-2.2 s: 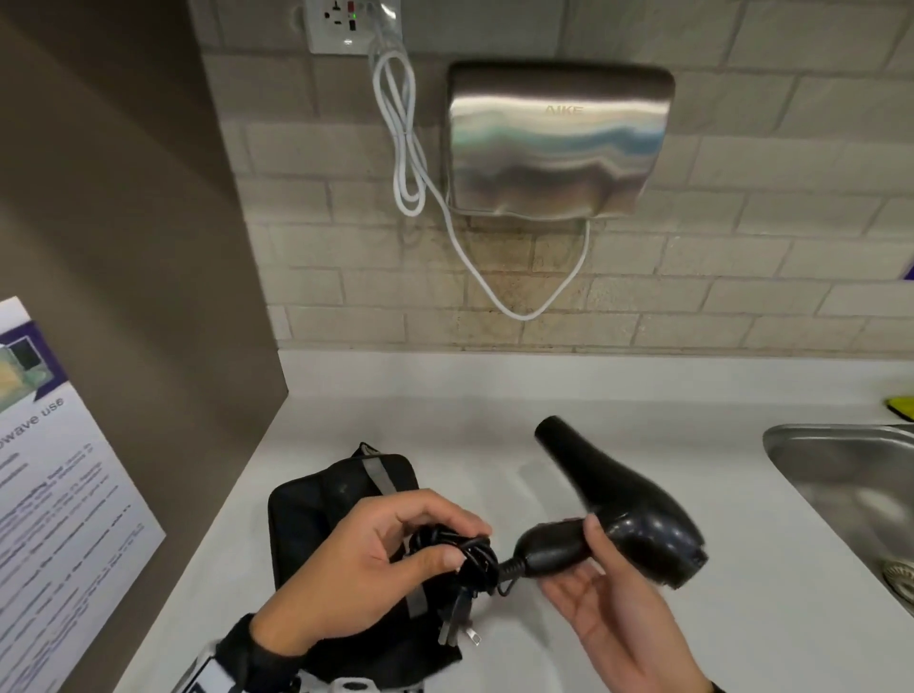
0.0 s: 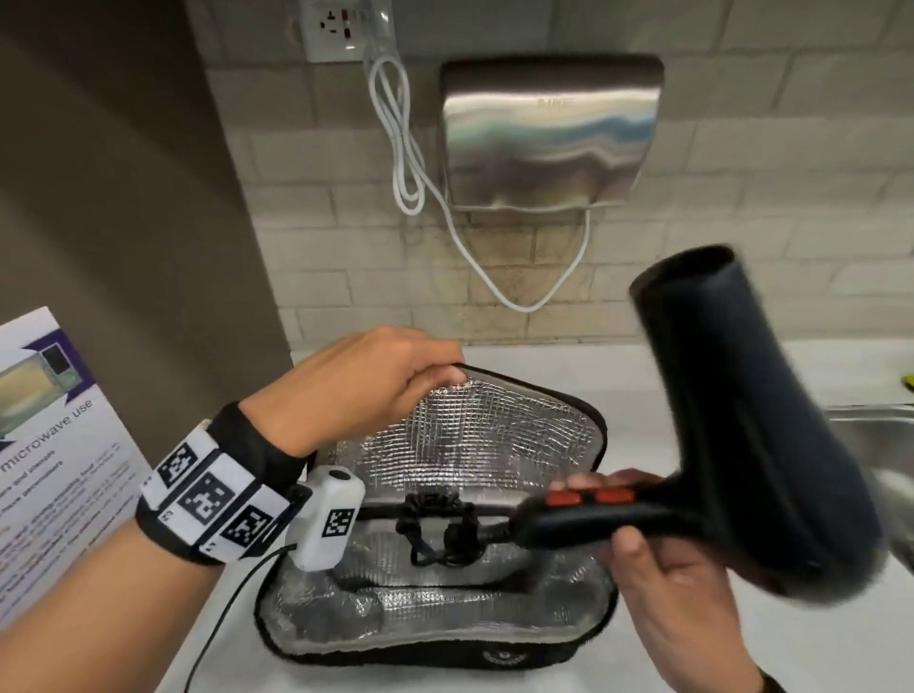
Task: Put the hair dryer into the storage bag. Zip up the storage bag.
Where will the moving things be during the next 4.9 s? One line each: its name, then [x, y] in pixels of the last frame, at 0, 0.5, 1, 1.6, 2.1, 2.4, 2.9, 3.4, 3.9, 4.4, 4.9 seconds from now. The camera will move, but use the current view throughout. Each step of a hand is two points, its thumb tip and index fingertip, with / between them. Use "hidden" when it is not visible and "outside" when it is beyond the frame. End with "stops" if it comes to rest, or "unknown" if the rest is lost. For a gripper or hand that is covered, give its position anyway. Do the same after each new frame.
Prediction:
black hair dryer: [743, 464] [569, 521] [469, 518] [481, 535] hidden hidden hidden hidden hidden hidden hidden
black zippered storage bag: [443, 536] [437, 550] [482, 550] [509, 549] [508, 542] [540, 535] [507, 534] [505, 530] [514, 537] [507, 538] [517, 538]
left hand: [463, 375]/[449, 385] [443, 358]/[432, 367] [469, 365]/[461, 373] [473, 492]/[474, 488] [487, 553]/[490, 542] [518, 516]/[522, 492] [612, 432]/[605, 419] [588, 454]/[583, 454] [592, 453]/[585, 452] [591, 450]/[583, 451] [650, 407]/[641, 393]
right hand: [615, 532]/[583, 485] [559, 598]/[551, 524] [515, 571]/[509, 540] [519, 568]/[520, 535] [532, 536]/[517, 503] [679, 529]/[674, 520] [618, 465]/[593, 451] [611, 474]/[600, 470] [645, 498]/[643, 510] [650, 571]/[643, 571] [651, 591]/[656, 607]

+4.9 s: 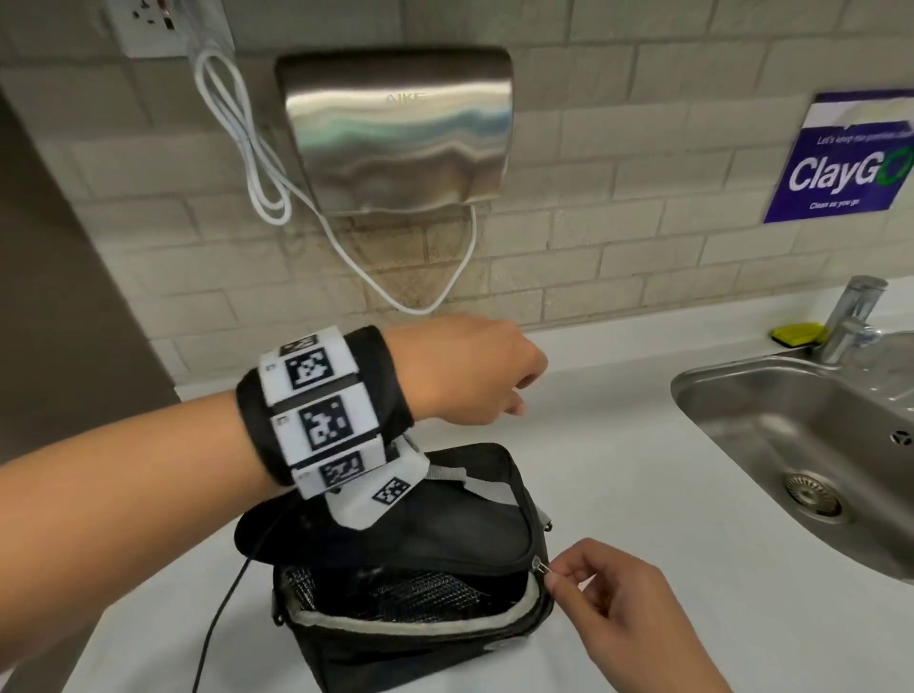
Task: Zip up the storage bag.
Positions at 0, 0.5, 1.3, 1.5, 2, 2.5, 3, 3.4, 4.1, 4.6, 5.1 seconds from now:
black zippered storage bag: [411, 560] [402, 565] [399, 561] [399, 561] [414, 565] [394, 565] [403, 567] [407, 567] [423, 574] [428, 578] [431, 580]
left hand: [525, 404]/[519, 389] [554, 645]/[574, 636] [536, 582]/[551, 613] [536, 585]/[523, 618] [378, 644]/[347, 677] [308, 655]/[309, 677] [306, 667]/[303, 680] [263, 619]/[272, 631] [260, 590]/[270, 604] [269, 577]/[281, 576] [276, 587]/[277, 595]
right hand: [548, 586]/[551, 602] [547, 597]/[551, 609] [565, 588]/[551, 552] [539, 566]/[523, 545] [560, 555]/[554, 549] [393, 669]/[397, 646] [356, 622]/[372, 615] [359, 647]/[382, 650] [312, 607]/[294, 601] [336, 609]/[331, 641] [318, 612]/[315, 614]

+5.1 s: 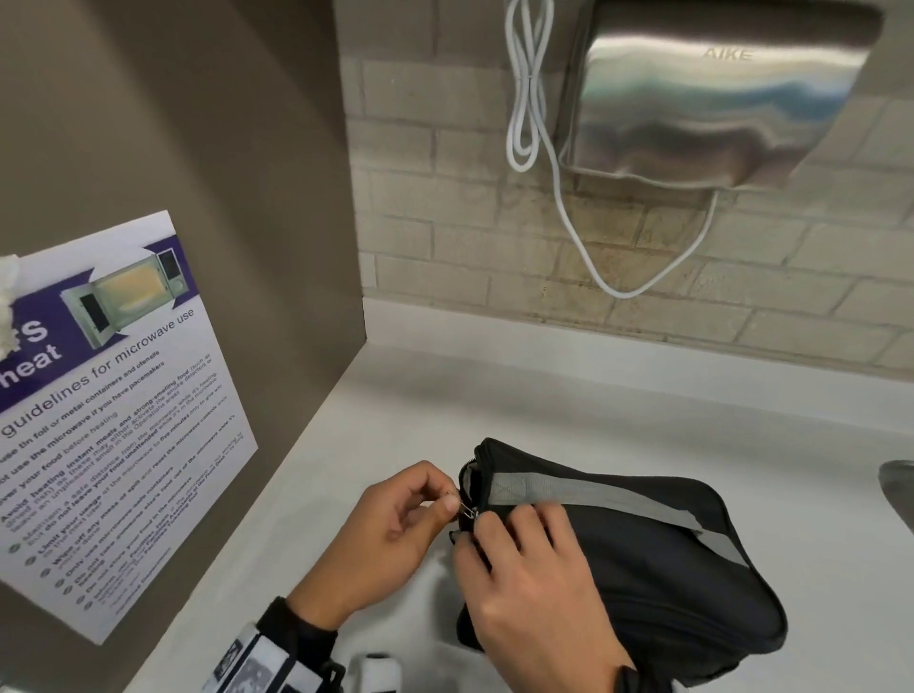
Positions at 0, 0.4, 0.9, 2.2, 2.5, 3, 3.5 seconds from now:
black zippered storage bag: [621, 564] [622, 570] [620, 572] [617, 575] [616, 566] [601, 567] [596, 567]
left hand: [456, 502]/[456, 510] [466, 511]/[461, 517] [463, 509]/[468, 520] [458, 497]/[466, 504] [459, 481]/[466, 484] [442, 583]/[421, 534] [506, 642]/[503, 583]
right hand: [495, 542]/[488, 542] [495, 557]/[496, 571] [490, 563]/[498, 591] [488, 568]/[493, 611] [490, 561]/[491, 612] [643, 636]/[659, 584] [651, 680]/[671, 616]

